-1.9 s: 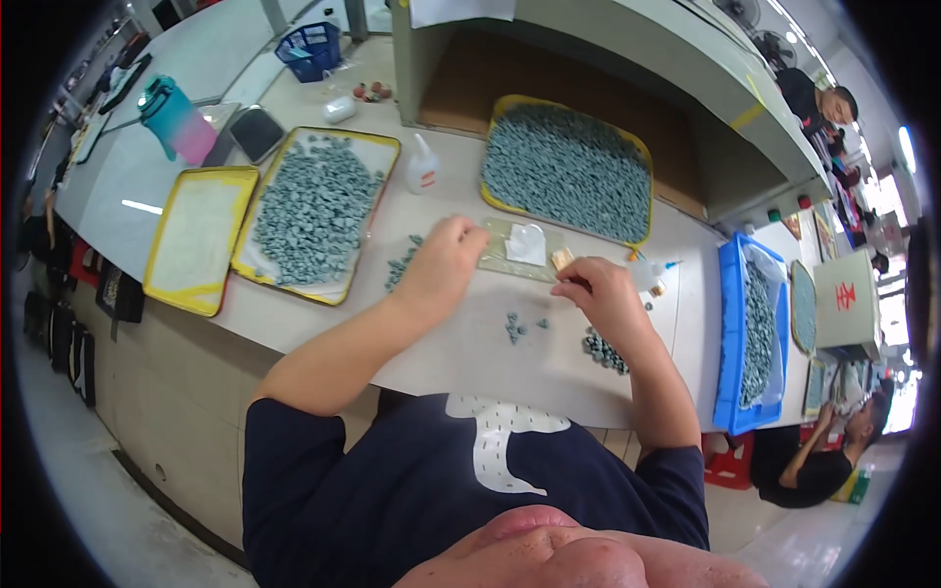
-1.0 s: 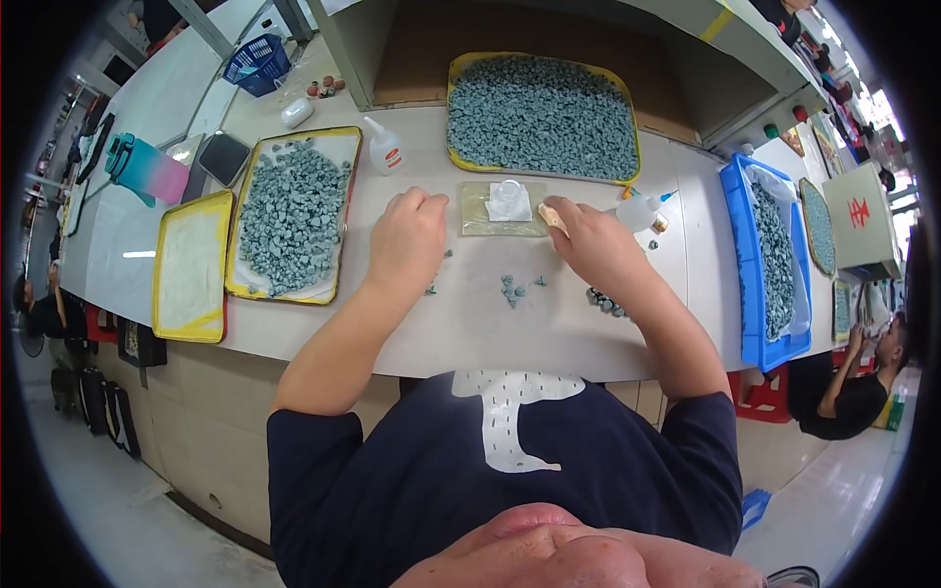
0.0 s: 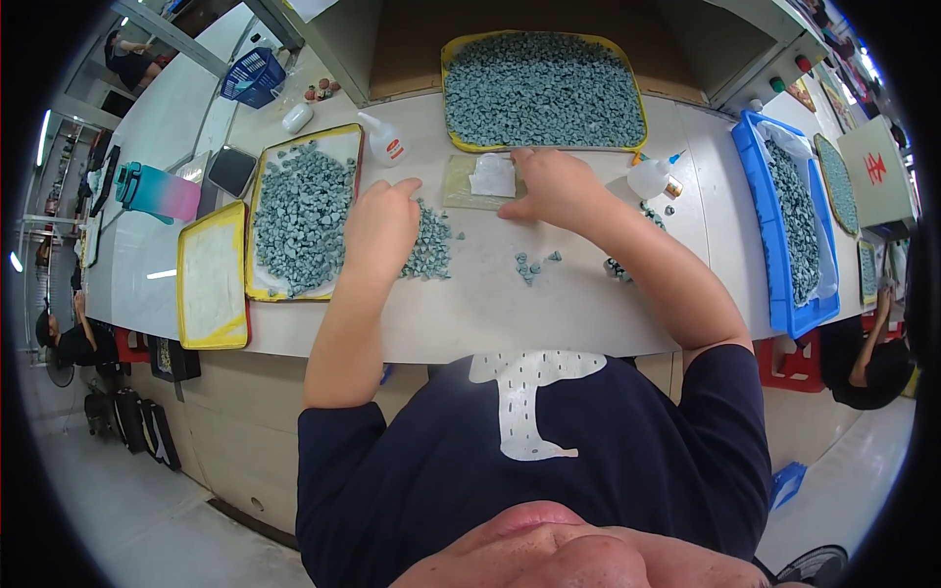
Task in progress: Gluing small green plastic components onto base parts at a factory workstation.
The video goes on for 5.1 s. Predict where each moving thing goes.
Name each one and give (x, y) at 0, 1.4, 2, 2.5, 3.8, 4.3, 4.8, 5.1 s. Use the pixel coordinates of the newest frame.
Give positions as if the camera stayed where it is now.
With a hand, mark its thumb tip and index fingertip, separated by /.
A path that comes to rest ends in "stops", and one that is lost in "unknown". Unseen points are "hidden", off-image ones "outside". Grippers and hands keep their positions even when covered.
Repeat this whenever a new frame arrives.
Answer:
greenish pad with white glue cap: (484, 181) (413, 165) (422, 152) stops
small green plastic component: hidden hidden hidden hidden hidden hidden (654, 263) (608, 246)
small dark green base part: hidden hidden hidden hidden hidden hidden (773, 288) (650, 303)
left hand: (406, 204)/(412, 185) (387, 214)/(386, 205) (429, 231)/(423, 213) (481, 248)/(482, 227) (568, 292)/(567, 273) (618, 260)/(613, 238) (644, 272)/(646, 246) (604, 261)/(606, 239)
right hand: (509, 213)/(521, 165) (429, 203)/(453, 178) (534, 213)/(526, 204) (687, 232)/(677, 218) unknown

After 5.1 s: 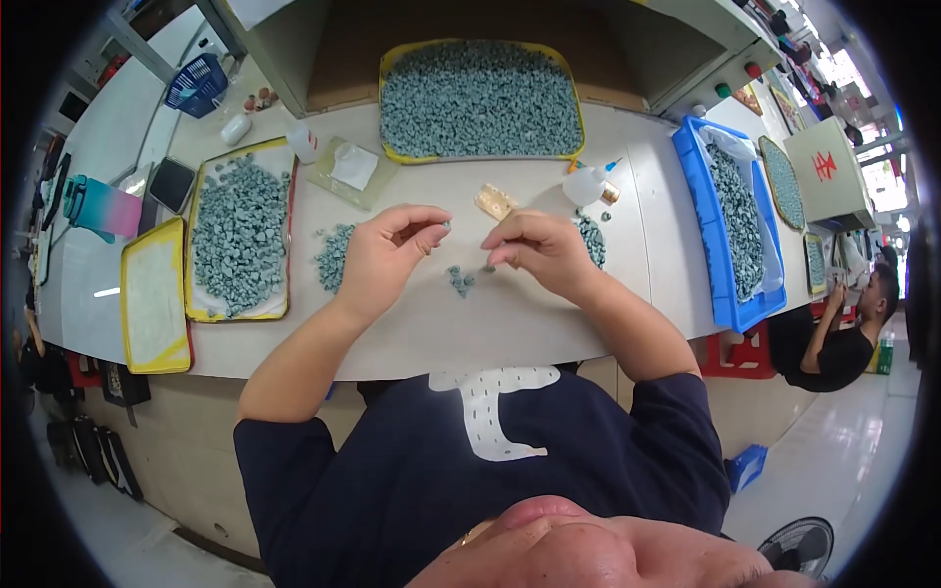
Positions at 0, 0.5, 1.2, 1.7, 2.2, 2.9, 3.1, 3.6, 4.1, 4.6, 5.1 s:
greenish pad with white glue cap: (350, 172) (350, 172) (350, 172) (350, 172) (350, 172) (350, 172) (350, 172) (340, 167) (374, 177) stops
small green plastic component: (445, 223) (443, 221) (399, 211) (322, 190) (314, 187) hidden hidden hidden hidden hidden (349, 178)
small dark green base part: (488, 268) (467, 222) (393, 173) (295, 152) (289, 145) (289, 148) (301, 149) (317, 170) (351, 160) (338, 160) (362, 172)
left hand: (441, 235)/(445, 218) (438, 225)/(441, 216) (394, 211)/(396, 218) (317, 197)/(323, 195) (310, 196)/(315, 192) (299, 190)/(303, 185) (260, 169)/(262, 169) (277, 178)/(276, 179) (307, 184)/(305, 187) (319, 182)/(316, 183) (344, 184)/(343, 181)
right hand: (493, 248)/(488, 240) (473, 225)/(463, 214) (404, 177)/(399, 169) (308, 161)/(296, 154) (303, 156)/(290, 147) (299, 155)/(292, 148) (306, 153)/(305, 147) (322, 171)/(325, 165) (358, 168)/(358, 159) (353, 172)/(343, 163) (366, 175)/(368, 173)

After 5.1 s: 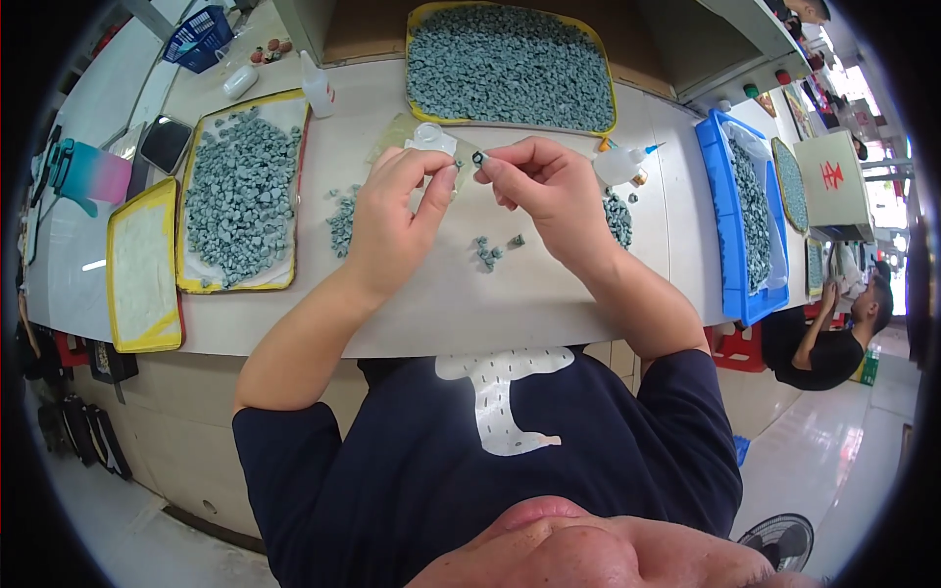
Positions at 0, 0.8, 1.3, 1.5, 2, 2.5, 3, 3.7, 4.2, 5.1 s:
small green plastic component: (457, 166) (471, 164) (487, 170) (488, 170) hidden hidden hidden hidden hidden hidden
small dark green base part: (478, 159) (478, 162) (494, 172) (495, 169) hidden hidden hidden hidden hidden hidden
small dark green base part: hidden hidden hidden hidden hidden (572, 192) (507, 142) (422, 120) (415, 125) (415, 137)
left hand: (449, 174)/(445, 168) (454, 181)/(463, 164) (458, 187)/(474, 167) (457, 189)/(474, 168) (481, 218)/(487, 210) (403, 173)/(400, 168) (397, 176)/(401, 167) (408, 166)/(405, 154) (395, 151)/(394, 145) (399, 149)/(393, 139)
right hand: (486, 166)/(484, 162) (484, 177)/(489, 168) (502, 185)/(502, 169) (506, 184)/(502, 165) (594, 189)/(588, 180) (577, 197)/(572, 188) (517, 151)/(506, 135) (432, 137)/(425, 120) (438, 147)/(421, 123) (420, 143)/(420, 143)

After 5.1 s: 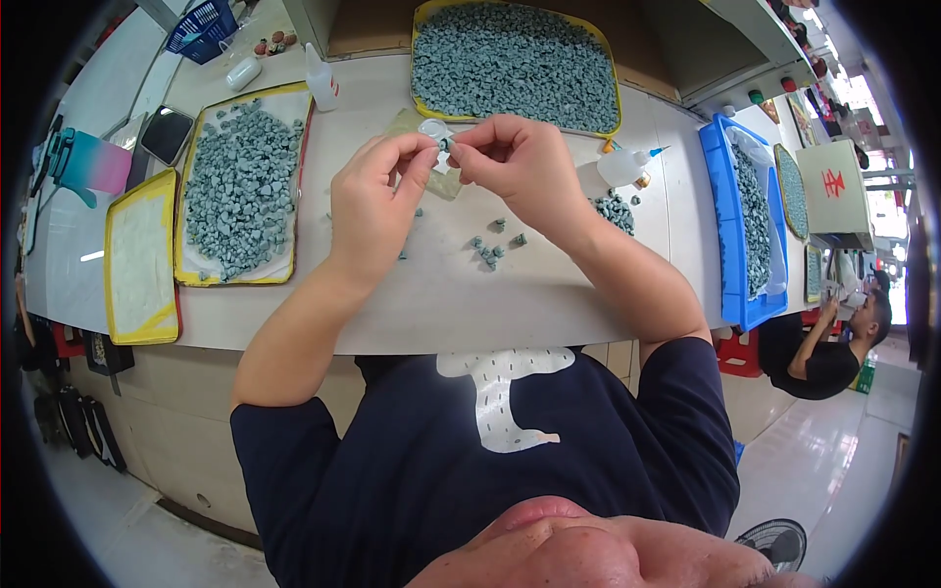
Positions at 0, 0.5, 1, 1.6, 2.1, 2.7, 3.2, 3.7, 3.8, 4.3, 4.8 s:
greenish pad with white glue cap: (428, 153) (428, 153) (428, 153) (428, 153) (428, 153) (424, 138) (405, 123) stops
small dark green base part: (448, 144) (466, 152) (469, 156) hidden hidden hidden hidden hidden hidden hidden hidden
small green plastic component: (441, 146) (459, 153) (464, 156) (485, 182) hidden hidden hidden hidden hidden hidden hidden
left hand: (431, 156)/(424, 145) (448, 167)/(445, 156) (447, 165)/(450, 154) (473, 189)/(470, 180) (547, 207)/(548, 199) (527, 167)/(532, 154) (496, 136)/(496, 126) (481, 151)/(481, 144) (482, 152)/(485, 144) (558, 181)/(554, 176) (570, 181)/(574, 182)
right hand: (455, 151)/(453, 151) (474, 170)/(478, 157) (476, 172)/(481, 162) (548, 159)/(542, 145) (646, 171)/(641, 160) (639, 167)/(634, 159) (620, 158)/(616, 150) (617, 160)/(613, 152) (624, 162)/(620, 155) (662, 167)/(671, 164) (633, 176)/(645, 153)

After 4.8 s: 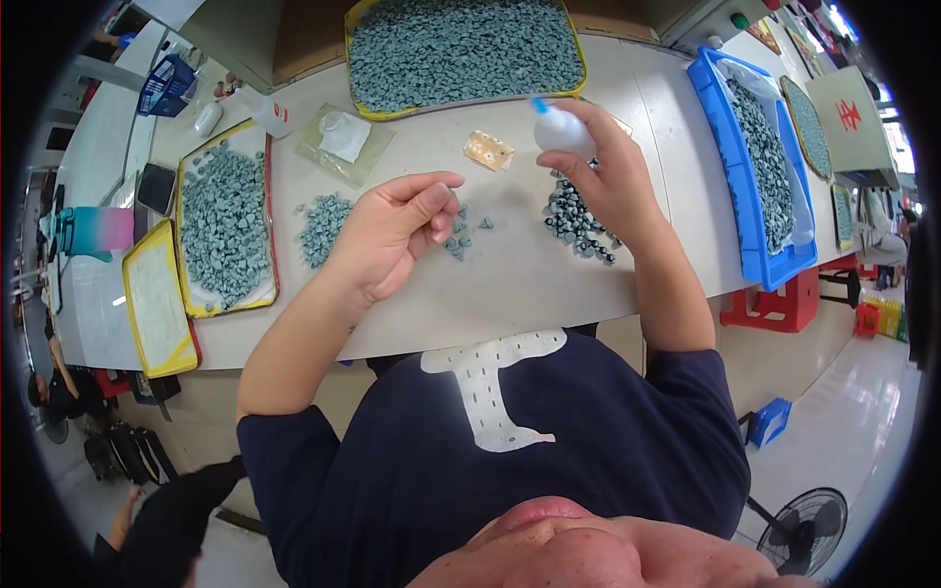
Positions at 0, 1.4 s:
glue bottle with blue nozzle: (563, 132) (527, 174)
left hand: (440, 190)/(453, 186) (395, 189)/(411, 181)
right hand: (541, 155)/(553, 117) (502, 174)/(473, 149)

